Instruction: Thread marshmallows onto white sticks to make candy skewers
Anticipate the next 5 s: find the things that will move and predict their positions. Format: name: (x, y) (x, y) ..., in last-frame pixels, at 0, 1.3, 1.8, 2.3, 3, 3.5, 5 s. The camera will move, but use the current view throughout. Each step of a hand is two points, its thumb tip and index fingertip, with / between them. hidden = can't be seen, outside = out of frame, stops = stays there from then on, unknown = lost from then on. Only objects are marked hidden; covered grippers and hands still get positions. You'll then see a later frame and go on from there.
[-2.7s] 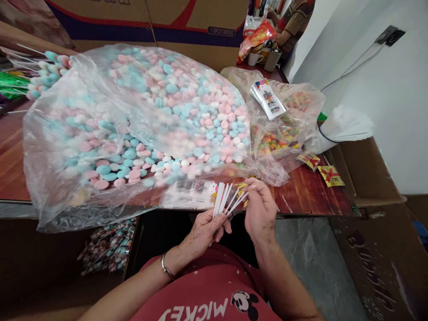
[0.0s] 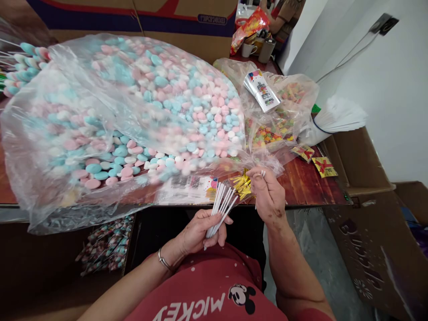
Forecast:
bundle of white sticks: (221, 207) (220, 208) (174, 186) (111, 169) (173, 134) (192, 90) (214, 160)
left hand: (222, 214)/(231, 224) (222, 211)/(234, 224) (188, 181)/(188, 194) (135, 164)/(146, 180) (185, 144)/(185, 153) (206, 102)/(209, 110) (214, 170)/(213, 167)

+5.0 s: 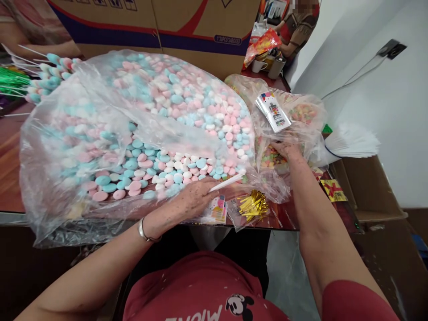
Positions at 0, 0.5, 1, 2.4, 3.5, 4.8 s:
bundle of white sticks: (224, 184) (230, 204) (229, 207) (226, 203) (224, 199) (227, 203)
left hand: (223, 194)/(222, 191) (222, 209)/(225, 213) (218, 210)/(225, 212) (215, 207)/(221, 210) (215, 203)/(217, 211) (215, 207)/(218, 212)
right hand: (269, 141)/(280, 136) (275, 143)/(279, 138) (290, 142)/(294, 140) (271, 149)/(260, 143) (266, 155)/(266, 146) (279, 147)/(274, 142)

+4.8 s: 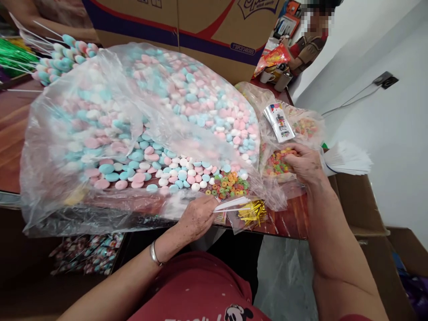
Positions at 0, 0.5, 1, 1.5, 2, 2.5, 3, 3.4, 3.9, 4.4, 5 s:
large clear bag of marshmallows: (142, 128) (142, 128) (142, 128) (142, 128) (142, 128) (142, 128) (142, 128) (156, 122) (180, 126) (192, 132) (191, 132)
handful of colorful gummy rings: (229, 185) (222, 189) (218, 184) (219, 184) (225, 183) stops
right hand: (283, 157)/(278, 151) (218, 176)/(211, 174) (226, 180)/(226, 184) (226, 179)/(225, 182) (227, 176)/(229, 180) (218, 173)/(220, 177) (218, 173)/(214, 177) (256, 172)/(255, 176) (288, 187)/(284, 187) (279, 193)/(278, 195) (290, 190)/(289, 192)

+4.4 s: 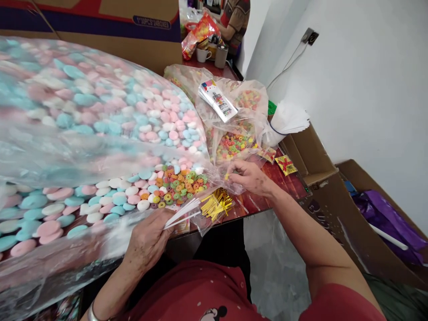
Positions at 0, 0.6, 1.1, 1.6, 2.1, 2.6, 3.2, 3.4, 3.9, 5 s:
bundle of white sticks: (181, 214) (183, 214) (182, 214) (183, 213) (186, 219) (107, 226) outside (20, 255) (105, 278) (87, 252)
large clear bag of marshmallows: (84, 143) (81, 143) (92, 141) (67, 144) (39, 141) (40, 148) stops
blue marshmallow: hidden hidden hidden hidden hidden hidden hidden hidden (123, 198) (98, 225)
left hand: (174, 220)/(181, 219) (172, 220)/(181, 218) (174, 221)/(181, 220) (173, 219)/(180, 220) (173, 224)/(183, 223) (117, 228)/(138, 227) (32, 245)/(55, 244) (35, 249)/(69, 247) (112, 283)/(137, 282) (102, 254)/(112, 266)
right hand: (233, 175)/(233, 176) (245, 166)/(245, 169) (240, 174)/(235, 173) (233, 175)/(226, 162) (231, 161)/(228, 162) (184, 188)/(184, 192) (130, 216)/(125, 221) (106, 216)/(94, 212) (125, 198)/(114, 198) (98, 234)/(107, 239)

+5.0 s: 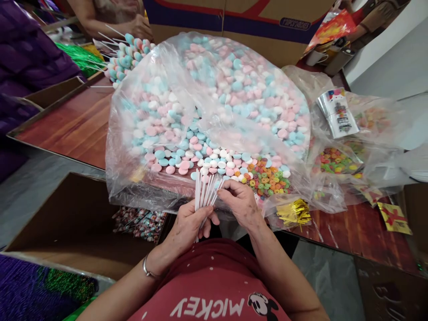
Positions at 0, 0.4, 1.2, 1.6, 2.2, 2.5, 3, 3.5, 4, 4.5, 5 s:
bundle of white sticks: (204, 198) (199, 196) (186, 180) (186, 180) (184, 182) (205, 192) (210, 190) (209, 191) (204, 194) (201, 188) (203, 185)
blue marshmallow: (219, 185) (218, 185) (216, 185) (216, 185) (225, 183) (230, 181) (230, 182) (225, 185) (217, 191) stops
blue marshmallow: hidden hidden hidden hidden hidden (235, 177) (234, 178) (228, 183) (220, 188) stops
left hand: (213, 206)/(213, 217) (212, 204)/(211, 211) (197, 190)/(197, 197) (197, 190)/(197, 197) (195, 193)/(198, 197) (205, 203)/(210, 205) (209, 201)/(210, 212) (209, 202)/(205, 215) (210, 205)/(206, 218) (211, 197)/(209, 209) (213, 196)/(209, 207)
right hand: (219, 191)/(220, 197) (219, 192)/(222, 199) (222, 187)/(213, 182) (220, 186)/(212, 182) (219, 188)/(213, 187) (233, 180)/(235, 176) (234, 181)/(236, 176) (226, 189)/(226, 180) (222, 195)/(211, 185) (245, 184)/(238, 180) (252, 180)/(247, 180)

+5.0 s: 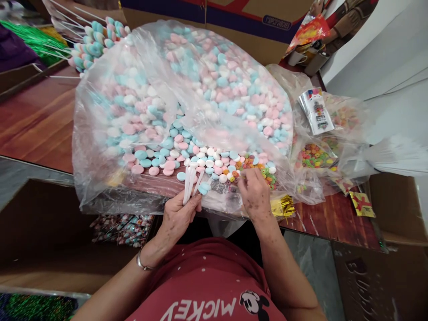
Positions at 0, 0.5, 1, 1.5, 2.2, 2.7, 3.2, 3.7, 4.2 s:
bundle of white sticks: (190, 185) (191, 186) (208, 188) (209, 188) (210, 188) (203, 197) (187, 195) (185, 196) (187, 193)
large clear bag of marshmallows: (184, 111) (184, 111) (184, 111) (184, 111) (184, 111) (184, 111) (184, 111) (197, 114) (183, 113)
blue marshmallow: (202, 190) (203, 191) (217, 193) (216, 193) (216, 195) (213, 205) (202, 200) (202, 200) (202, 196)
blue marshmallow: (205, 186) (206, 187) (219, 190) (218, 189) (219, 191) (215, 202) (205, 197) (204, 196) (205, 192)
orange gummy ring: hidden (234, 172) (231, 176) (227, 178) (226, 182) (220, 198) (207, 191) (207, 190) (209, 186)
left hand: (201, 196)/(197, 207) (200, 195)/(197, 208) (210, 199)/(208, 212) (210, 199)/(208, 211) (210, 201)/(207, 213) (210, 209)/(206, 223) (202, 203)/(203, 213) (204, 204)/(201, 211) (201, 201)/(200, 213)
right hand: (241, 177)/(235, 177) (236, 176)/(231, 177) (233, 175)/(229, 174) (232, 182)/(224, 180) (231, 185)/(223, 177) (221, 200)/(219, 194) (229, 174)/(224, 173) (298, 179)/(288, 176) (239, 175)/(231, 176)

